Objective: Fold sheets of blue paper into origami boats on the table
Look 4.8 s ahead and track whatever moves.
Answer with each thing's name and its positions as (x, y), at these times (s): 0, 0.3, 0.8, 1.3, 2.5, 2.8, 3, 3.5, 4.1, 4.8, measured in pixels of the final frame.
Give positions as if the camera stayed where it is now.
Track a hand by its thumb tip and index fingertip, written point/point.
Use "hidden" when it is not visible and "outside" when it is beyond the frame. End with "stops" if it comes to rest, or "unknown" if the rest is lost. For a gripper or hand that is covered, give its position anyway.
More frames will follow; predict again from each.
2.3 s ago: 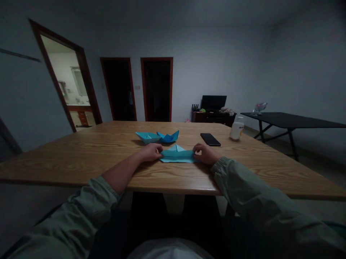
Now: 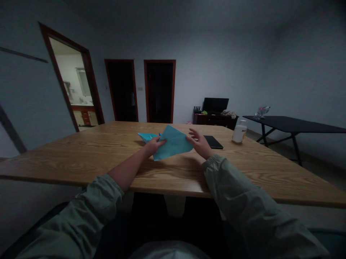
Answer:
light blue origami paper: (173, 143) (175, 147) (178, 157) stops
left hand: (169, 139)/(169, 141) (168, 146)/(167, 143) (169, 168)/(171, 162) (165, 167)/(168, 159) (165, 154)/(161, 149) (164, 156)/(162, 151) (164, 155)/(159, 149) (164, 159)/(160, 153) (164, 157)/(162, 156) (166, 161)/(164, 156)
right hand: (187, 136)/(187, 130) (188, 142)/(188, 143) (194, 157)/(189, 155) (198, 164)/(197, 163) (198, 157)/(199, 153) (197, 157)/(198, 154) (197, 157)/(198, 153) (196, 157)/(198, 153) (195, 157)/(197, 154) (191, 159)/(188, 156)

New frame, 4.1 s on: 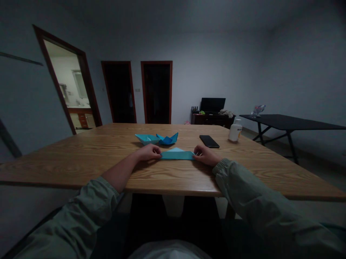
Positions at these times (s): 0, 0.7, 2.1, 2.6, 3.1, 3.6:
left hand: (162, 158)/(160, 156) (164, 161)/(162, 157) (167, 160)/(171, 157) (169, 153)/(169, 149) (171, 157)/(167, 153) (170, 151)/(169, 149)
right hand: (193, 157)/(195, 154) (188, 159)/(186, 156) (182, 160)/(177, 157) (179, 154)/(177, 150) (175, 155)/(174, 153) (177, 151)/(174, 148)

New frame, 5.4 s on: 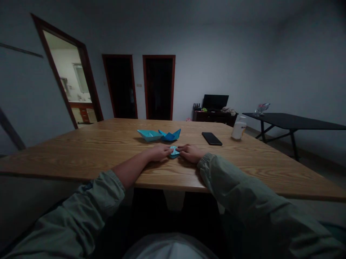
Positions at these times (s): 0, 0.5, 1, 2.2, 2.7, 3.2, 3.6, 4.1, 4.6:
light blue origami paper: (174, 151) (172, 144) (172, 145) (168, 143) (167, 137) (169, 136) (169, 138) (170, 135) (168, 137)
left hand: (172, 154)/(175, 151) (173, 150)/(172, 138) (174, 149)/(173, 143) (168, 134)/(172, 135) (163, 130)/(167, 131) (160, 123)/(174, 131) (164, 125)/(171, 133) (165, 124)/(175, 129) (161, 125)/(168, 131)
right hand: (179, 153)/(174, 152) (176, 147)/(175, 140) (174, 146)/(172, 142) (175, 141)/(171, 139) (168, 143)/(169, 133) (169, 143)/(172, 129) (169, 143)/(169, 132) (169, 143)/(165, 137) (168, 144)/(164, 135)

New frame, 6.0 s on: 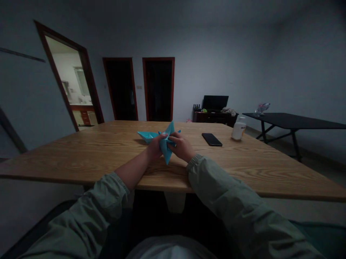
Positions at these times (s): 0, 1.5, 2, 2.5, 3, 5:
light blue origami paper: (167, 142) (188, 144) (191, 139) stops
light blue origami paper: (148, 136) (148, 136) (148, 136) (148, 136) (148, 137) (178, 128)
left hand: (168, 135)/(172, 135) (165, 155)/(163, 153) (165, 154)/(163, 154) (165, 155)/(163, 153) (153, 144)/(153, 137) (171, 133)/(172, 124)
right hand: (167, 143)/(165, 141) (193, 141)/(193, 138) (183, 154)/(184, 153) (183, 154)/(184, 153) (183, 153)/(184, 153) (169, 138)/(170, 134)

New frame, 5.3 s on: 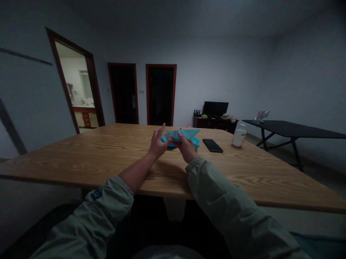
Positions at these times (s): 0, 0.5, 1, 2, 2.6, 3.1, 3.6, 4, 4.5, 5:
light blue origami paper: (180, 135) (171, 134) (171, 139) (171, 138) stops
left hand: (172, 137)/(166, 127) (168, 135)/(168, 135) (166, 136)/(167, 131) (170, 138)/(169, 138) (172, 143)/(169, 137) (169, 138)/(168, 138) (172, 143)/(165, 130) (171, 142)/(170, 138) (170, 140)/(166, 133) (168, 140)/(170, 135)
right hand: (179, 133)/(177, 130) (177, 134)/(176, 136) (180, 134)/(180, 128) (175, 138)/(175, 136) (173, 141)/(174, 137) (175, 138)/(175, 137) (175, 140)/(174, 140) unknown

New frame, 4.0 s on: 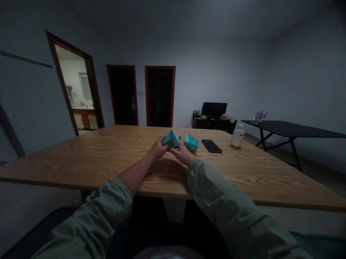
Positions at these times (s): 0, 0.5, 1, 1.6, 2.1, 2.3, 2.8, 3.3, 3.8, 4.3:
light blue origami paper: (171, 139) (171, 136) (172, 137) (170, 140) (166, 139) (171, 141) (171, 140) (172, 138) (172, 146) (173, 159)
left hand: (172, 142)/(171, 139) (171, 141)/(167, 134) (169, 141)/(171, 136) (163, 139)/(165, 134) (165, 138)/(166, 137) (172, 143)/(173, 139) (169, 141)/(166, 140) (169, 144)/(169, 143) (160, 147)/(164, 143) (165, 164)/(166, 157)

